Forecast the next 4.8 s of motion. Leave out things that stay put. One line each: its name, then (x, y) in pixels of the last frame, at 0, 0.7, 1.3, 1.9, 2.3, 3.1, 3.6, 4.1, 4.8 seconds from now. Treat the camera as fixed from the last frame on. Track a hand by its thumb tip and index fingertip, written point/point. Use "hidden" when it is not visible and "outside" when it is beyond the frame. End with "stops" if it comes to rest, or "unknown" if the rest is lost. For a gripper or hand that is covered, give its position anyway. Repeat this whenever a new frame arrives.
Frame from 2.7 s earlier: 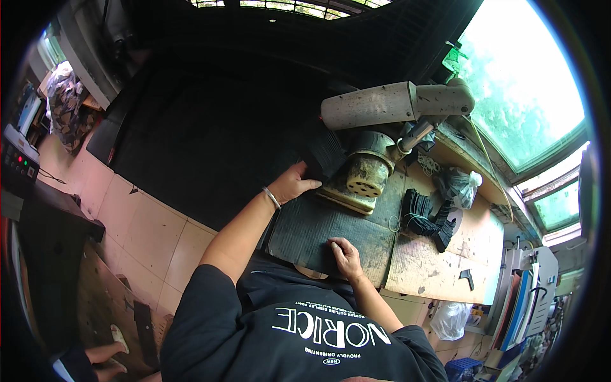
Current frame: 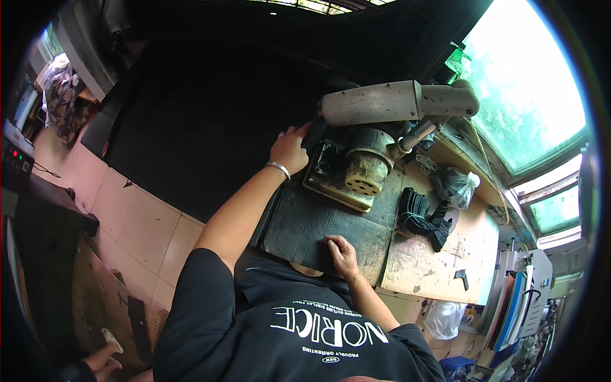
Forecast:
stack of black fabric pieces: (314, 136) (314, 139) (310, 142) (309, 135) (305, 119) (300, 94) (296, 127) (317, 223) (306, 223)
left hand: (300, 151)/(311, 123) (301, 160)/(309, 132) (297, 168)/(303, 140) (302, 165)/(303, 142) (313, 157)/(316, 137) (318, 132)/(315, 110) (304, 168)/(307, 147) (302, 226)/(315, 213) (304, 235)/(306, 200)

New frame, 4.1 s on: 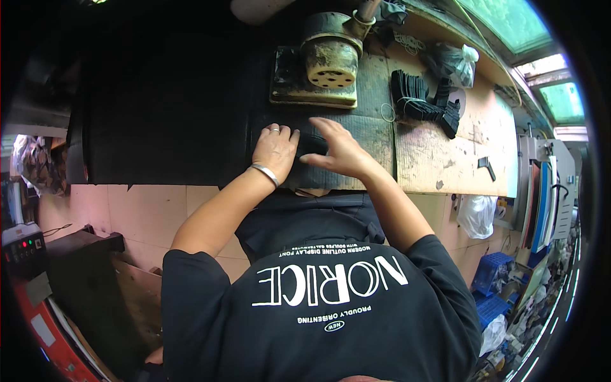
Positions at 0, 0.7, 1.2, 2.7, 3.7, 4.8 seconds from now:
stack of black fabric pieces: (302, 139) (291, 143) (291, 129) (288, 137) (219, 76) hidden
left hand: (286, 148)/(295, 130) (294, 157)/(280, 119) (292, 144)/(278, 120) (294, 148)/(282, 141) (217, 97)/(198, 86) unknown
right hand: (309, 156)/(314, 117) (304, 152)/(300, 125) (301, 151)/(298, 118) (299, 156)/(299, 125) (313, 161)/(315, 134) (313, 161)/(311, 138)

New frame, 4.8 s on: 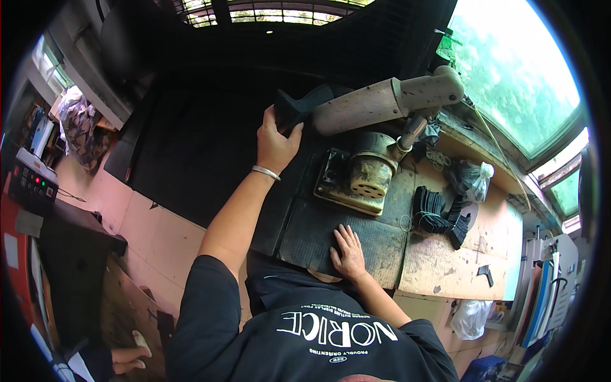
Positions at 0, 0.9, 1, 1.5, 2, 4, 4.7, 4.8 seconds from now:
stack of black fabric pieces: hidden (282, 114) (281, 115) (279, 123) hidden (290, 135) (306, 126) (306, 126)

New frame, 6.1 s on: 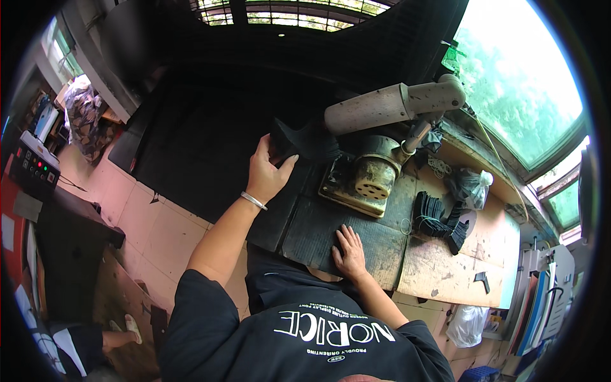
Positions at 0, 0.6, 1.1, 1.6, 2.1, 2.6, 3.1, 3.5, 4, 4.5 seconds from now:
stack of black fabric pieces: (303, 141) (316, 133) (320, 133) (314, 140) (306, 147) (309, 145) (322, 137) (319, 136) (312, 143) (301, 145)
left hand: (295, 157)/(282, 135) (316, 146)/(305, 124) (321, 146)/(309, 123) (309, 154)/(297, 131) (297, 164)/(286, 142) (303, 160)/(292, 137) (320, 147)/(309, 125) (315, 149)/(306, 127) (304, 158)/(294, 135) (291, 163)/(281, 141)

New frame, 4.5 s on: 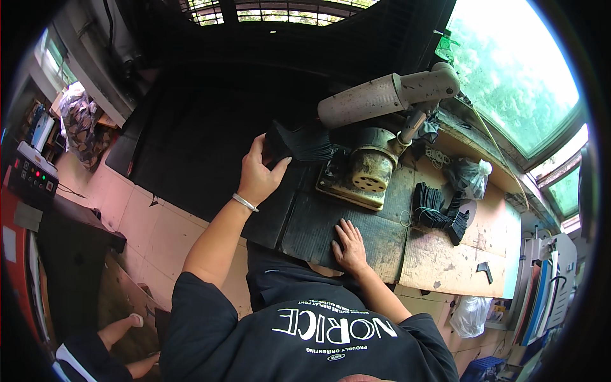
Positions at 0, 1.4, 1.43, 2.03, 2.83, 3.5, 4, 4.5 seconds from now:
stack of black fabric pieces: (297, 141) (322, 232) (321, 232) (312, 210) (310, 150) (331, 130) (332, 135) (330, 143)
left hand: (287, 160)/(276, 138) (308, 240)/(312, 219) (308, 240)/(312, 218) (309, 224)/(317, 211) (313, 168)/(318, 161) (336, 135)/(341, 133) (335, 145)/(341, 141) (334, 154)/(339, 149)
right hand: (335, 245)/(338, 226) (337, 250)/(341, 226) (338, 249)/(341, 227) (326, 240)/(332, 224) (338, 234)/(349, 216) (341, 251)/(339, 240) stops

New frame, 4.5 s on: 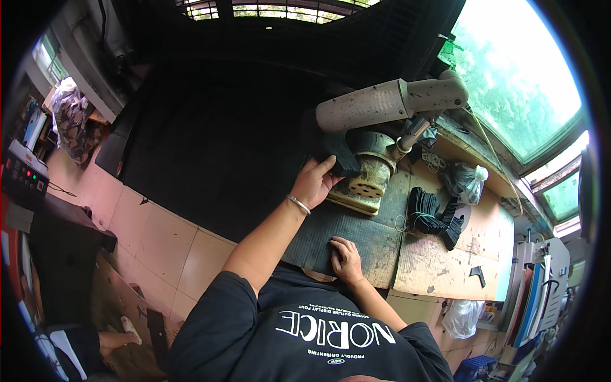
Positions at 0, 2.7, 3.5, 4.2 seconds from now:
stack of black fabric pieces: (327, 145) (311, 148) (313, 135) (308, 148)
left hand: (330, 157)/(336, 151) (316, 167)/(320, 159) (323, 150)/(321, 135) (314, 170)/(314, 158)

